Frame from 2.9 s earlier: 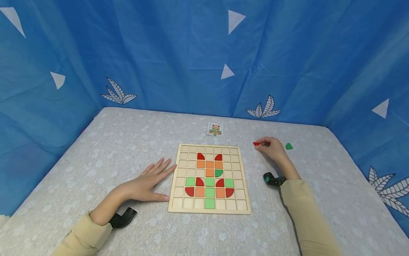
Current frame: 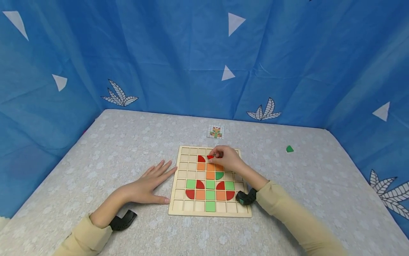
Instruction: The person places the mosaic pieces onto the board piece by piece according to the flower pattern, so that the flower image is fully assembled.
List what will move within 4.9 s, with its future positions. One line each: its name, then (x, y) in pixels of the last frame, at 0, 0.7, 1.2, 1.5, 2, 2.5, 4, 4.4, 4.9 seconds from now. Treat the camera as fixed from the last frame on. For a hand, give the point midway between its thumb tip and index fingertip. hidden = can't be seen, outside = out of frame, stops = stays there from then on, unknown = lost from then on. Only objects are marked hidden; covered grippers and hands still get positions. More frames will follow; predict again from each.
right hand: (209, 160) (209, 159) (209, 159) (209, 159) (210, 154) (249, 143) (295, 148) stops

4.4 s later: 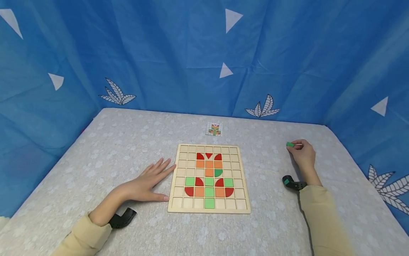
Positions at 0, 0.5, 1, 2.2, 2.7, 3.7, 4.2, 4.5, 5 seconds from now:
green quarter-circle mosaic piece: (290, 144) (290, 143) (279, 136) (203, 162) (195, 171) (198, 168) (198, 171) stops
right hand: (293, 146) (293, 144) (281, 132) (201, 161) (192, 170) (195, 167) (196, 171) stops

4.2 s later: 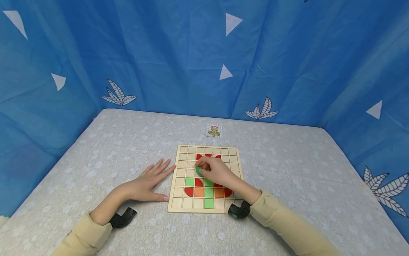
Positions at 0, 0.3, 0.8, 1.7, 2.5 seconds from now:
right hand: (196, 171) (196, 172) (197, 173) (198, 175) (238, 159)

